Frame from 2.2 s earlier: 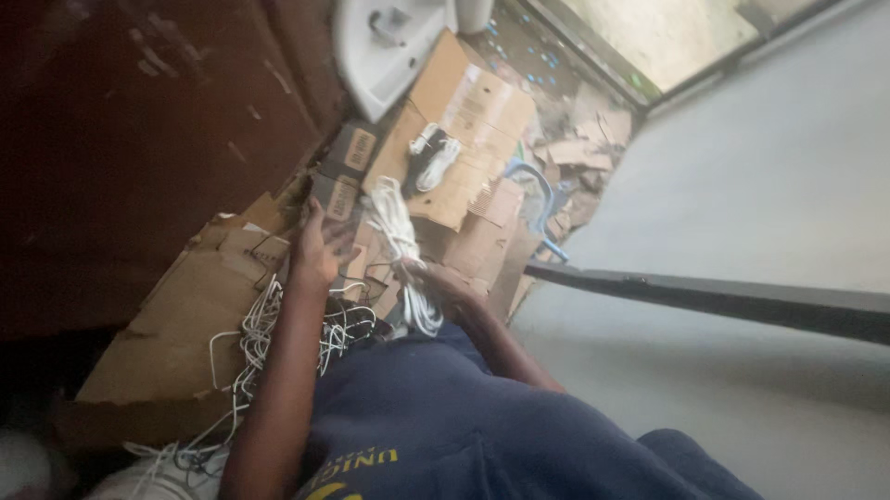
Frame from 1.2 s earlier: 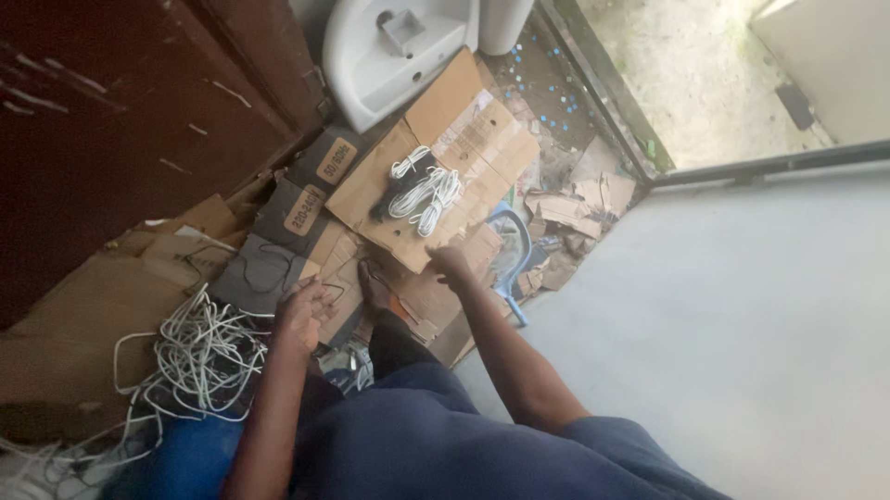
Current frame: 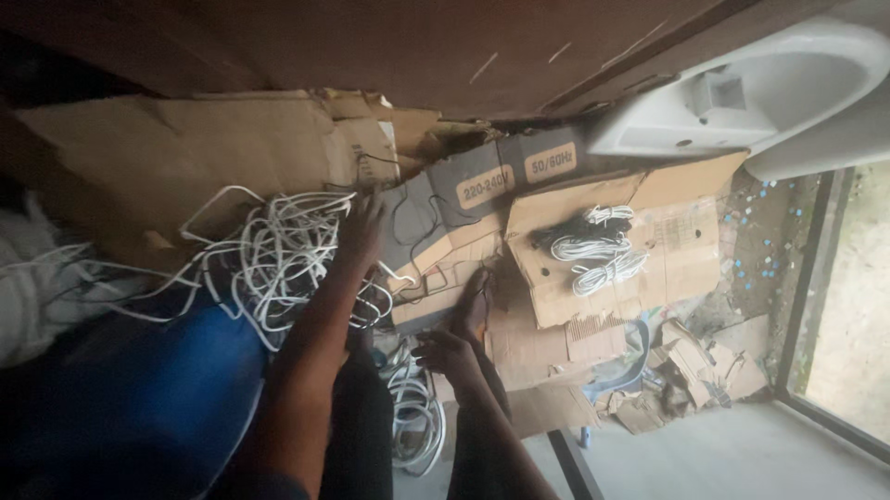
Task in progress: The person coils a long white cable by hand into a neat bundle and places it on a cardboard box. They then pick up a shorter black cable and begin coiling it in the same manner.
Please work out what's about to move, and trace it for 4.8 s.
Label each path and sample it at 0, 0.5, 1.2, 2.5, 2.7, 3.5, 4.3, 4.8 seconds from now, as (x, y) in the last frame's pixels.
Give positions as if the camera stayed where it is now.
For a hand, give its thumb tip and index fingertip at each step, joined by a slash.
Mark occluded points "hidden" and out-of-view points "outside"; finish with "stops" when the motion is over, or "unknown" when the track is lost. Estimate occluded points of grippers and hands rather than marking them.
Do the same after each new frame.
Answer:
thin black cable: (410, 226) (374, 260) (361, 265) (365, 195) (366, 178) (388, 217) (461, 210) (456, 208)
left hand: (380, 226)/(387, 199) (356, 228)/(353, 226) (271, 227)/(283, 250) (236, 155)/(244, 158) (350, 168)/(361, 175) (343, 130)/(344, 139) (435, 225)/(428, 230) (446, 217)/(443, 227)
right hand: (430, 338)/(417, 331) (436, 376)/(428, 371) (396, 282)/(396, 288) (504, 29)/(524, 7) unknown

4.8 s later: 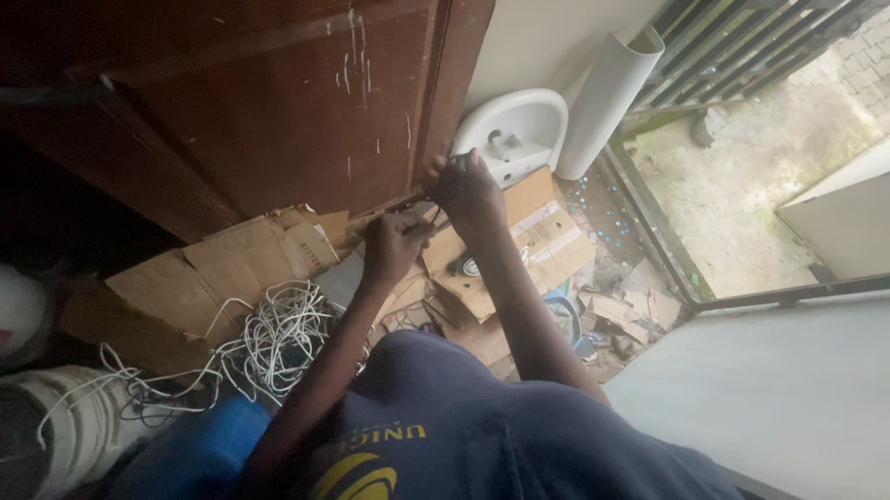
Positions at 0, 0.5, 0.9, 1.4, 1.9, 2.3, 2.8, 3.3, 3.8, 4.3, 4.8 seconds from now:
thin black cable: (437, 208) (436, 196) (440, 214) (458, 219) (469, 233) (436, 203) (416, 205) (426, 196) (429, 199) (443, 232) (471, 242)
left hand: (430, 225)/(428, 235) (422, 214)/(419, 217) (433, 227)/(431, 228) (434, 233)/(441, 247) (452, 244)/(451, 255) (440, 204)/(434, 212) (413, 196)/(414, 215) (415, 184)/(417, 201) (421, 213)/(407, 209) (427, 234)/(439, 251) (452, 260)/(465, 262)
right hand: (447, 186)/(442, 176) (474, 164)/(440, 161) (485, 182)/(461, 187) (511, 152)/(492, 166) (500, 171)/(486, 173) (443, 199)/(430, 208) (429, 211)/(414, 208) (434, 184)/(425, 189) (457, 158)/(458, 156) (487, 158)/(472, 185) (533, 164)/(510, 180)

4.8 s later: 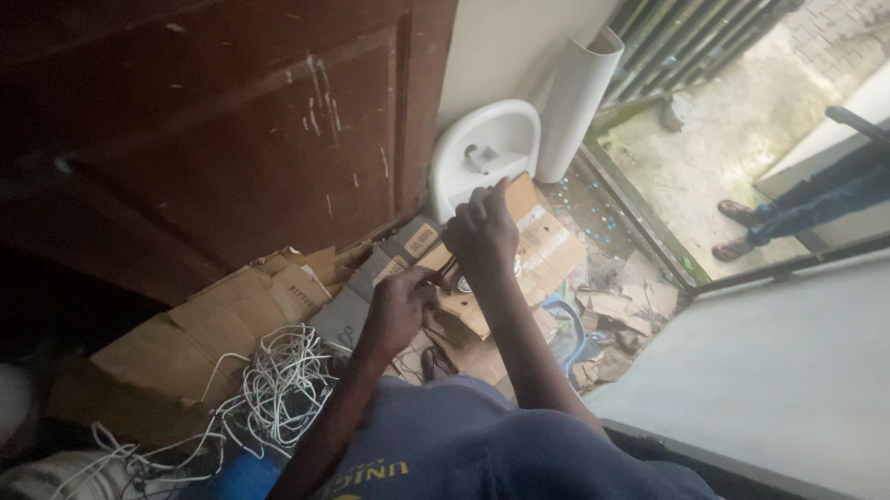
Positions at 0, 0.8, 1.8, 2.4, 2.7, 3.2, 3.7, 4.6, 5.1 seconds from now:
thin black cable: (448, 268) (442, 264) (451, 270) (408, 259) (401, 239) (408, 236) (424, 230) (430, 256) (435, 245)
left hand: (431, 289)/(444, 289) (410, 273)/(431, 276) (421, 284)/(420, 286) (407, 250)/(403, 241) (390, 235)/(390, 216) (393, 242)/(389, 258) (384, 261)/(383, 258) (414, 270)/(421, 269) (401, 266)/(409, 261)
right hand: (497, 184)/(477, 203) (497, 170)/(481, 202) (469, 209)/(463, 207) (409, 263)/(402, 230) (410, 264)/(396, 248) (445, 177)/(423, 189) (493, 150)/(472, 172) (487, 178)/(471, 194) (496, 183)/(478, 189)

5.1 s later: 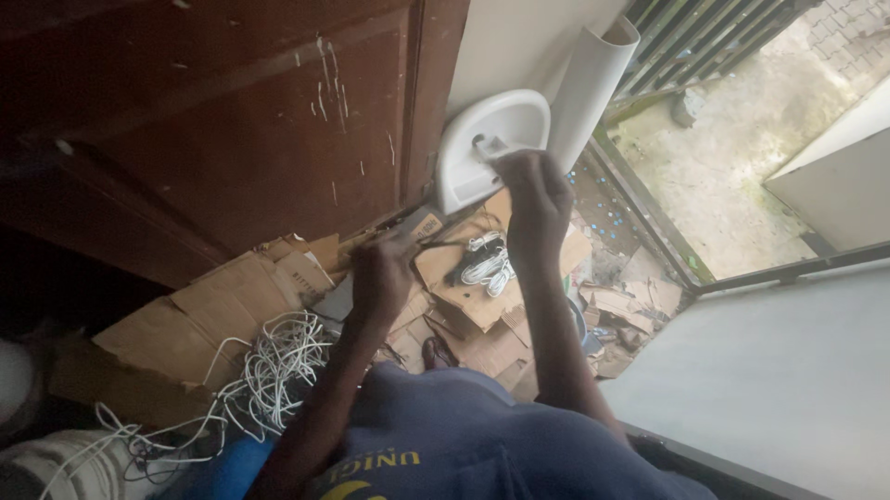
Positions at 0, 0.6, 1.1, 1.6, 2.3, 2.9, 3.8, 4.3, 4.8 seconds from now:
thin black cable: (448, 226) (409, 216) (427, 210) (416, 206) (414, 214) (434, 195) (419, 234) (418, 230) (422, 227)
left hand: (412, 247)/(420, 242) (425, 219)/(419, 199) (424, 201)/(411, 205) (416, 210)/(409, 219) (427, 231)/(414, 215) (422, 217)/(412, 228) (406, 221)/(405, 225) (420, 232)/(408, 208) (413, 226)/(421, 256)
right hand: (514, 165)/(494, 170) (434, 214)/(421, 228) (442, 199)/(437, 211) (447, 166)/(429, 182) (456, 171)/(427, 175) (464, 170)/(443, 184) (414, 183)/(429, 193) (437, 177)/(427, 193) (423, 198)/(438, 172)

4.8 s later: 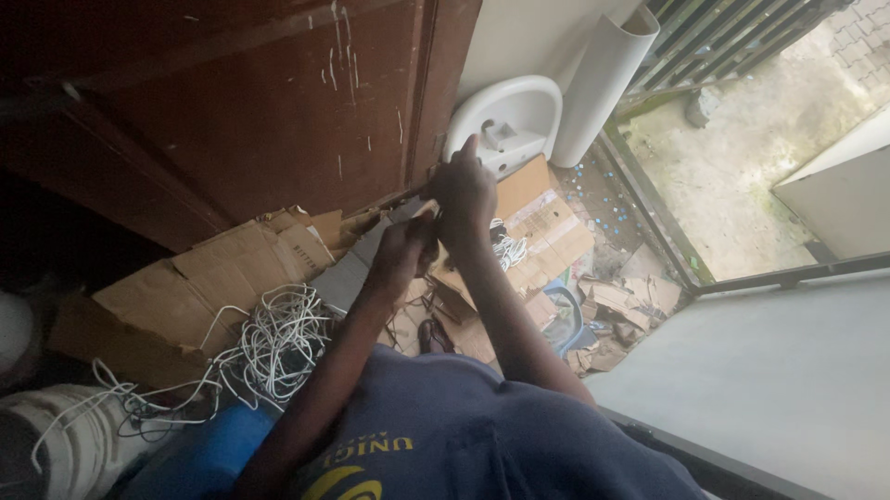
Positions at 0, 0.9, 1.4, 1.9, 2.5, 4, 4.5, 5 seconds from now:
thin black cable: (435, 215) (423, 217) (393, 220) (408, 206) (409, 196) (417, 208) (394, 232) (405, 213)
left hand: (426, 214)/(432, 244) (407, 232)/(402, 236) (395, 220)/(390, 230) (395, 195)/(388, 203) (402, 200)/(387, 207) (401, 236)/(392, 240) (379, 227)/(372, 226) (384, 197)/(386, 208)
right hand: (438, 185)/(455, 160) (416, 178)/(416, 168) (398, 231)/(386, 210) (413, 195)/(404, 197) (406, 191)/(409, 181) (434, 151)/(426, 139) (409, 237)/(401, 228) (428, 183)/(406, 190)

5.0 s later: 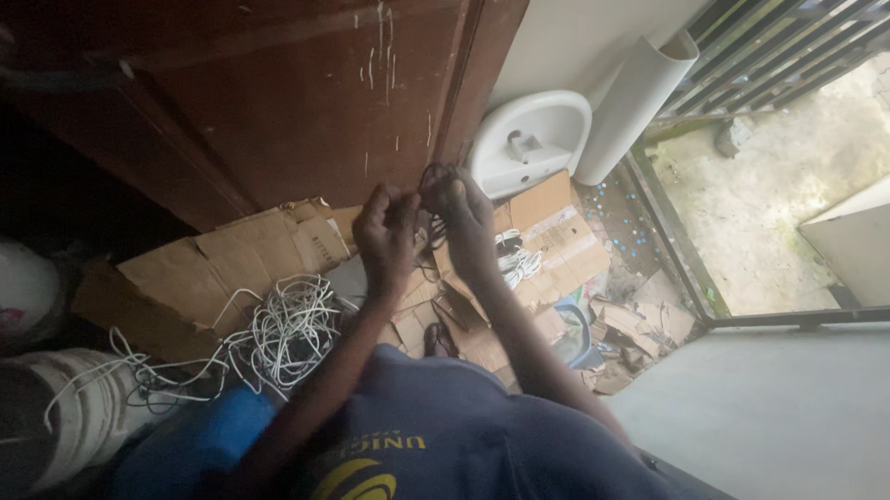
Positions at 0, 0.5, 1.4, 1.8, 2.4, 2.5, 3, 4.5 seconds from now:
thin black cable: (432, 211) (440, 199) (438, 212) (421, 229) (443, 189) (445, 188) (443, 183) (420, 221)
left hand: (414, 194)/(414, 205) (426, 221)/(419, 214) (424, 234)/(417, 246) (421, 209)/(419, 244) (424, 197)/(425, 216) (431, 199)/(428, 220) (438, 216)/(413, 212) (428, 245)/(411, 261)
right hand: (459, 184)/(436, 189) (468, 163)/(445, 175) (451, 177)/(469, 132) (426, 237)/(418, 212) (462, 173)/(454, 181) (460, 165)/(441, 176) (470, 149)/(448, 168) (423, 220)/(411, 210)

